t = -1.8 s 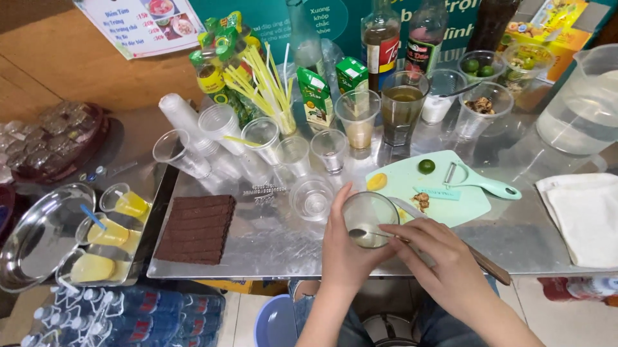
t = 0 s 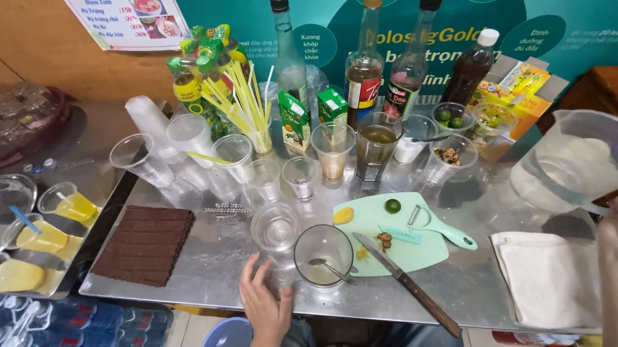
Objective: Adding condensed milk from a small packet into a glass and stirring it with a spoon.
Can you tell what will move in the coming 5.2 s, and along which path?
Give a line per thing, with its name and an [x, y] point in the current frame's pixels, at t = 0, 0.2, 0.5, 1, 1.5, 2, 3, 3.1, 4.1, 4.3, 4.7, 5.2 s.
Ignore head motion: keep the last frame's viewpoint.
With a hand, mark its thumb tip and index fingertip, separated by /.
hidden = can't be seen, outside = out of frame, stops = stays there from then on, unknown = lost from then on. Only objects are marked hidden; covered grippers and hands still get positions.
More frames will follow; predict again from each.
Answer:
long metal spoon: [331, 269] [331, 269] [331, 269] [342, 260] [331, 256] [327, 256] [334, 263] stops
clear plastic water pitcher: hidden hidden hidden [531, 278] [470, 270] [436, 261] [424, 259] [422, 260] [422, 256] stops
left hand: [286, 287]/[268, 262] [270, 280]/[257, 263] [342, 280]/[334, 237] [344, 273]/[350, 269] [314, 263]/[322, 260] [315, 257]/[321, 250] [337, 227]/[330, 236] [338, 228]/[330, 238] [342, 227]/[341, 235] stops

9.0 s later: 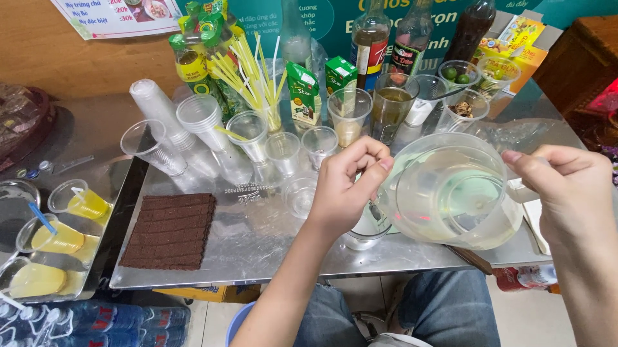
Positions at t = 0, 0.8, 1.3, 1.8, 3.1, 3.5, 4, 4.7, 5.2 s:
clear measuring glass: [367, 227] [367, 227] [367, 227] [367, 227] [367, 227] [367, 227] [367, 227] [363, 219] [357, 212]
long metal spoon: [373, 206] [375, 208] [372, 208] [378, 210] [339, 211] [354, 201] [365, 212] [365, 207] [362, 211]
clear plastic water pitcher: [449, 191] [451, 191] [449, 191] [452, 193] [539, 122] [522, 118] stops
left hand: [388, 162]/[386, 172] [386, 163]/[387, 171] [387, 162]/[385, 172] [385, 164]/[384, 175] [309, 203]/[304, 212] [331, 187]/[329, 197] [359, 182]/[360, 186] [387, 235]/[343, 173] [386, 228]/[350, 171]
right hand: [505, 155]/[529, 186] [507, 154]/[533, 186] [507, 153]/[530, 184] [515, 160]/[539, 190] [605, 113]/[596, 116] outside [369, 207]/[365, 188] [361, 190]/[362, 196] [366, 200]/[368, 204]

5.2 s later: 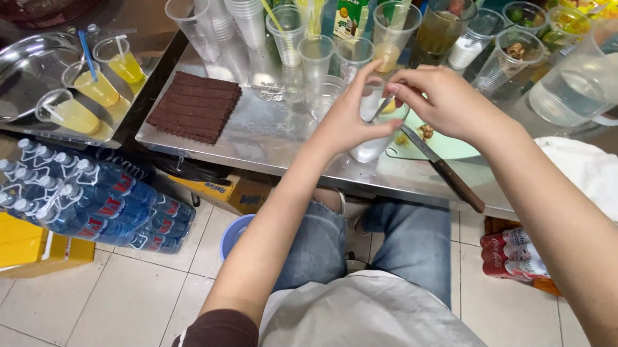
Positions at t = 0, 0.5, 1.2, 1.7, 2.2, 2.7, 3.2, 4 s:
clear measuring glass: [377, 120] [376, 117] [387, 161] [388, 159] [385, 157] [364, 122] stops
long metal spoon: [383, 105] [386, 106] [407, 131] [400, 146] [412, 129] [391, 94] [393, 99] [397, 107]
left hand: [402, 124]/[383, 61] [401, 131]/[378, 60] [406, 161]/[390, 100] [408, 157]/[390, 93] [408, 158]/[391, 94] [397, 133]/[382, 68] [400, 135]/[380, 69] [405, 135]/[381, 74]
right hand: [391, 91]/[391, 101] [399, 88]/[394, 102] [427, 158]/[413, 146] [416, 168]/[409, 154] [418, 150]/[409, 141] [396, 77]/[399, 97] [395, 76]/[389, 92] [393, 84]/[387, 96]

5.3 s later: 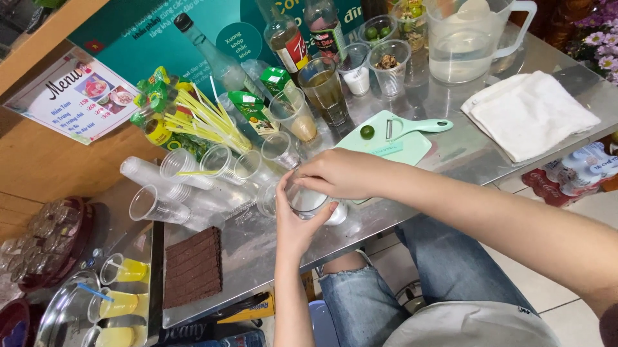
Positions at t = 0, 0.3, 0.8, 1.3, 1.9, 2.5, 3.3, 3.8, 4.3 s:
clear measuring glass: [313, 200] [313, 200] [312, 199] [311, 198] [308, 192] [313, 194] [351, 217] [338, 204] [325, 195]
long metal spoon: [297, 193] [297, 192] [315, 192] [312, 193] [314, 175] [332, 174] [373, 221] [387, 206] [356, 198]
left hand: [340, 204]/[292, 169] [341, 204]/[292, 169] [341, 204]/[292, 170] [341, 205]/[292, 170] [330, 201]/[285, 165] [341, 213]/[296, 175] [365, 222]/[336, 195] [361, 215]/[318, 185] [353, 207]/[302, 182]
right hand: [302, 181]/[301, 188] [301, 180]/[302, 188] [301, 176]/[300, 183] [300, 179]/[301, 186] [312, 150]/[310, 155] [357, 154]/[353, 164] [397, 222]/[388, 224] [431, 206]/[420, 215] [401, 219]/[386, 220]

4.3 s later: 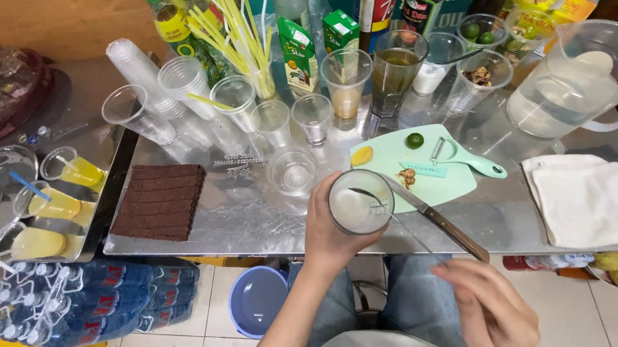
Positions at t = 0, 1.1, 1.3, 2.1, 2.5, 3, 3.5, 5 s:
clear measuring glass: [360, 202] [342, 191] [342, 191] [348, 203] [379, 238] [381, 232] [363, 215] [368, 219]
long metal spoon: [406, 229] [371, 195] [370, 192] [368, 197] [406, 240] [423, 250] [411, 237] [377, 226]
clear plastic cup with water: [292, 172] [252, 164] [234, 156] stops
left hand: [382, 227]/[338, 174] [264, 185]/[252, 183] [244, 175]/[233, 170] [366, 231]/[329, 175] [387, 241]/[362, 205] [390, 239]/[361, 200] [379, 229]/[338, 186] [381, 235]/[338, 192]
right hand: [457, 282]/[432, 271] [409, 203]/[397, 203] [407, 199]/[393, 199] [398, 219]/[381, 210] [431, 252]/[416, 252] [474, 261]/[451, 262] [487, 312]/[455, 291] [398, 229]/[391, 227]

